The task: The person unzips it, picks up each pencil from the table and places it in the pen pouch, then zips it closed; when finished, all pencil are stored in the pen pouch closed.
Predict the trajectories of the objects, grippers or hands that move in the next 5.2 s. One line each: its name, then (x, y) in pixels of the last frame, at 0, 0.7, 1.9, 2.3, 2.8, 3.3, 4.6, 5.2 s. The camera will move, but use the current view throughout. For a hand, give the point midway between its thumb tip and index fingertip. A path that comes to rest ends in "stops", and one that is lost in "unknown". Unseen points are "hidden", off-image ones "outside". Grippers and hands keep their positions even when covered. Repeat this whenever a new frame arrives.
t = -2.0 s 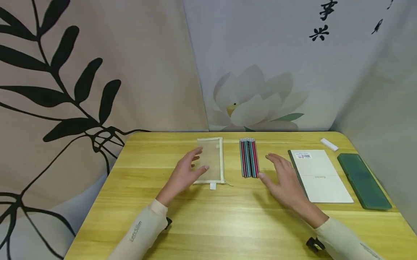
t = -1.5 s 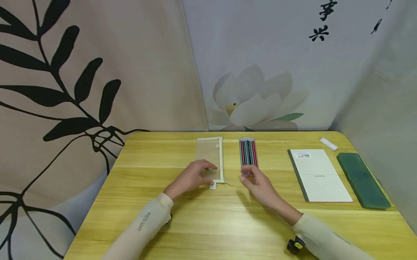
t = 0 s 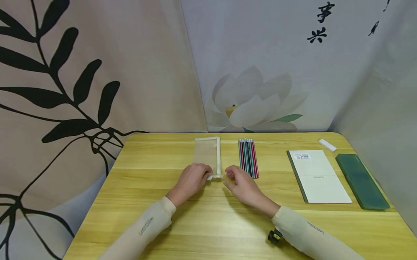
translucent mesh zipper pen pouch: (207, 158) (207, 160) (203, 162) (203, 164) (203, 165) (201, 166) (203, 166) (205, 166)
left hand: (207, 174) (201, 173) (201, 175) (200, 177) (197, 179) (195, 180) stops
right hand: (221, 177) (215, 177) (217, 171) (217, 170) (216, 165) (214, 162) (219, 147) (217, 152)

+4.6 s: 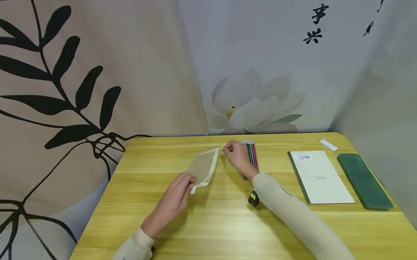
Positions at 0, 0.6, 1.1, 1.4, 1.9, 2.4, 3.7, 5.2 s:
left hand: (191, 184) (193, 183) (192, 182) (195, 184) (202, 180) (194, 176) (189, 166) (195, 167)
right hand: (220, 150) (218, 154) (213, 159) (213, 160) (212, 161) (212, 162) (216, 165) (254, 150)

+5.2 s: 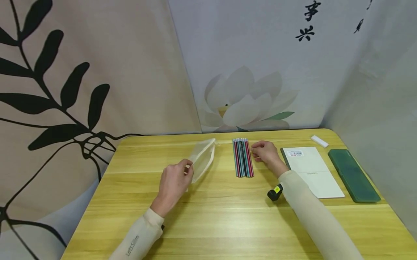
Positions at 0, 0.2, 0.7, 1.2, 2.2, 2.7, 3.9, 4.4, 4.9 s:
red striped pencil: (250, 157) (250, 157) (250, 157) (250, 158) (253, 160) (253, 162) (255, 161) (249, 157) (230, 151)
right hand: (248, 148) (247, 149) (246, 151) (246, 152) (248, 153) (247, 155) (248, 152) (245, 147) (234, 146)

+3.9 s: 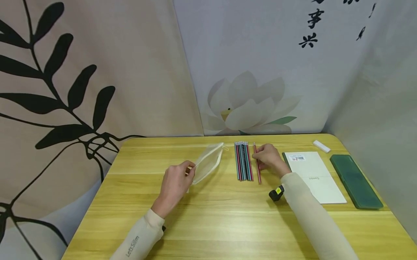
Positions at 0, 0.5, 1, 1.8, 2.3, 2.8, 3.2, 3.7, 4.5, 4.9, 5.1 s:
red striped pencil: (257, 164) (251, 160) (233, 154) (214, 161) (213, 165) (213, 163) (213, 161) (210, 164) hidden hidden hidden
right hand: (250, 155) (247, 150) (236, 149) (214, 158) (212, 162) (211, 162) (207, 160) (206, 160) (208, 157) (233, 146) (243, 145)

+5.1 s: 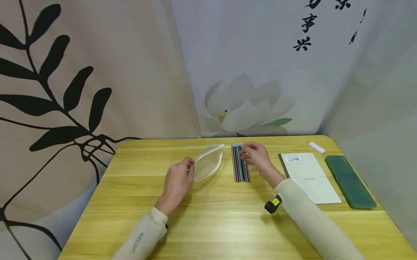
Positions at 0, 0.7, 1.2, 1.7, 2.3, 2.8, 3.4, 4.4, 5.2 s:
red striped pencil: (248, 163) (248, 163) (248, 163) (249, 164) (249, 164) (250, 166) (251, 168) (236, 172) (214, 170)
right hand: (239, 146) (244, 154) (243, 155) (244, 156) (244, 156) (244, 158) (244, 158) (230, 160) (211, 159)

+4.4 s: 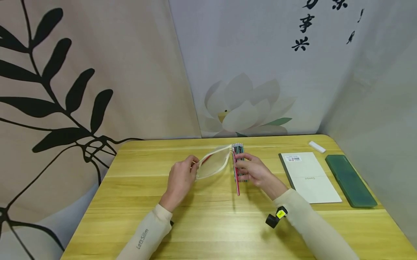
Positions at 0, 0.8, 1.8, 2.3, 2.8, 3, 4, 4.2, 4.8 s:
red striped pencil: (236, 172) (214, 170) (209, 166) (206, 168) (206, 167) hidden hidden hidden hidden
right hand: (230, 160) (211, 159) (209, 156) (205, 157) (206, 156) (206, 156) (225, 146) (234, 145) (242, 153)

